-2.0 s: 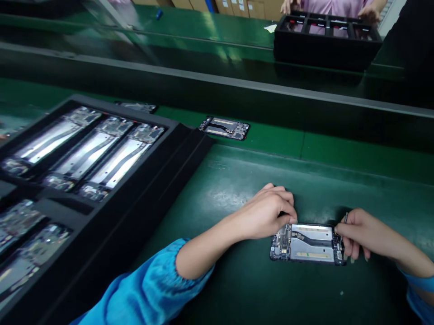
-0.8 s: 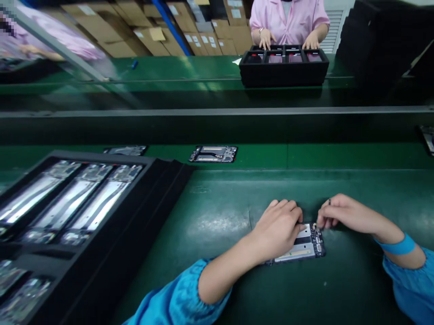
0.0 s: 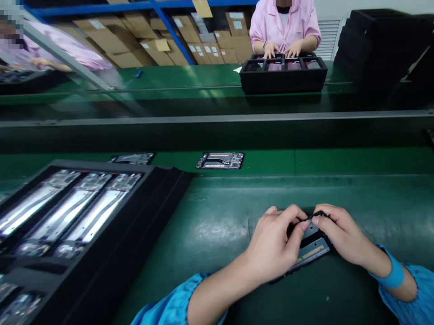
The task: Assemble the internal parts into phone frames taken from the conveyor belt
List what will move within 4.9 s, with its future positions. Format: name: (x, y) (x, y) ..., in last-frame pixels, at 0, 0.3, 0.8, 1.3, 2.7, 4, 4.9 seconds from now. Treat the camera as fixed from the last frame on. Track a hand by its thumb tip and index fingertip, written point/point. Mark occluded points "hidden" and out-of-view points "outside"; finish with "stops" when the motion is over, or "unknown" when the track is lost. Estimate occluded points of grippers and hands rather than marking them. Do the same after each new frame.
phone frame with flex cable: (302, 248) (302, 247) (318, 162) (327, 142) stops
phone frame with flex cable: (220, 161) (220, 161) (220, 161) (220, 161) (283, 252) stops
right hand: (313, 217)/(322, 231) (313, 218)/(322, 231) (351, 152)/(356, 159) (356, 152)/(349, 152) (310, 243)/(327, 247) (306, 239)/(314, 255) (305, 238)/(314, 254)

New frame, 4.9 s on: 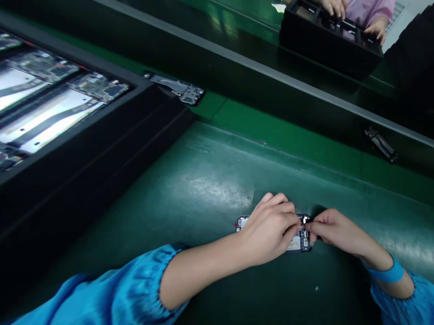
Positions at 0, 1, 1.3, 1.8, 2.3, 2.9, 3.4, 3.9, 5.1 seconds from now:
phone frame with flex cable: (283, 237) (280, 234) (282, 234) (281, 235) (281, 234) (282, 234) (276, 237) (275, 235) (272, 232)
thin metal pick tool: hidden hidden hidden (313, 221) (319, 218) (314, 211) hidden hidden hidden
left hand: (300, 225)/(297, 232) (301, 215)/(300, 217) (299, 252)/(306, 227) (297, 261)/(307, 223) (296, 262)/(306, 223) (297, 259)/(304, 228) (261, 215)/(262, 220) (259, 216)/(262, 221) (286, 211)/(289, 216)
right hand: (306, 228)/(310, 245) (306, 224)/(315, 241) (333, 215)/(320, 216) (318, 220)/(318, 231) (318, 215)/(318, 229) (306, 221)/(311, 234) (305, 224)/(308, 236) (304, 222)/(306, 236) (301, 218)/(303, 231)

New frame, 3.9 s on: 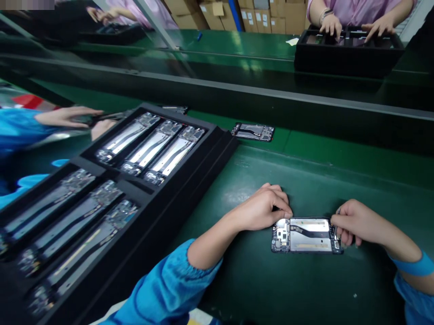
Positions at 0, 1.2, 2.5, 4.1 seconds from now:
phone frame with flex cable: (307, 235) (312, 239) (312, 241) (326, 230)
left hand: (291, 215)/(293, 221) (315, 213)/(318, 217) (318, 214)/(322, 217) (326, 208)/(333, 205)
right hand: (334, 225)/(338, 238) (331, 221)/(334, 233) (330, 219)/(332, 231) (332, 202)/(338, 214)

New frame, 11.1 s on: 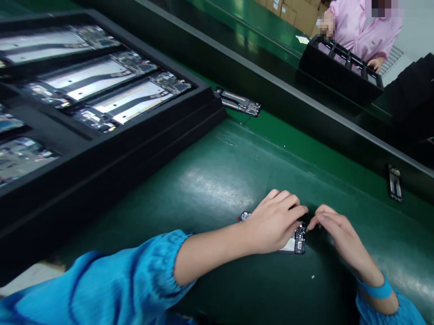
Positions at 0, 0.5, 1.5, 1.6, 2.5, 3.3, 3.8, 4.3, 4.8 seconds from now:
thin metal pick tool: hidden (318, 223) (309, 214) (309, 214) hidden hidden hidden hidden hidden
left hand: (297, 223)/(303, 216) (289, 257)/(304, 226) (289, 255)/(298, 230) (288, 255)/(297, 231) (262, 215)/(262, 217) (271, 214)/(271, 222) (289, 214)/(292, 222) (288, 215)/(290, 220) (287, 219)/(291, 224)
right hand: (316, 214)/(309, 232) (317, 221)/(316, 236) (300, 224)/(306, 238) (301, 225)/(305, 238) (299, 226)/(302, 239) (299, 226)/(301, 240) stops

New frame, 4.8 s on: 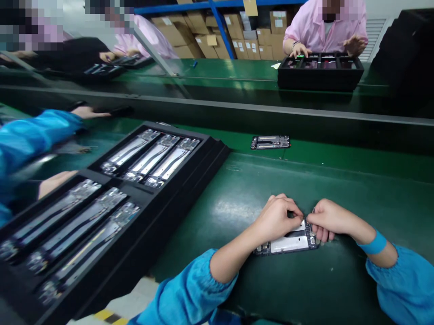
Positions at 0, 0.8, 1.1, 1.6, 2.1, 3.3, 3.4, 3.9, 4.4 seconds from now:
phone frame with flex cable: (286, 237) (299, 227) (300, 225) (305, 222) (348, 152) (353, 142) stops
phone frame with flex cable: (271, 142) (271, 142) (271, 142) (271, 142) hidden (287, 237) (283, 238) (273, 233) (269, 230)
left hand: (298, 219)/(303, 223) (297, 209)/(298, 208) (299, 208)/(299, 209) (303, 197)/(304, 192) unknown
right hand: (311, 222)/(313, 235) (304, 207)/(304, 214) (304, 205)/(309, 213) (316, 192)/(320, 200) (349, 167)/(355, 166) (316, 239)/(322, 231) (315, 237)/(321, 233) (315, 231)/(323, 243) (315, 229)/(323, 240)

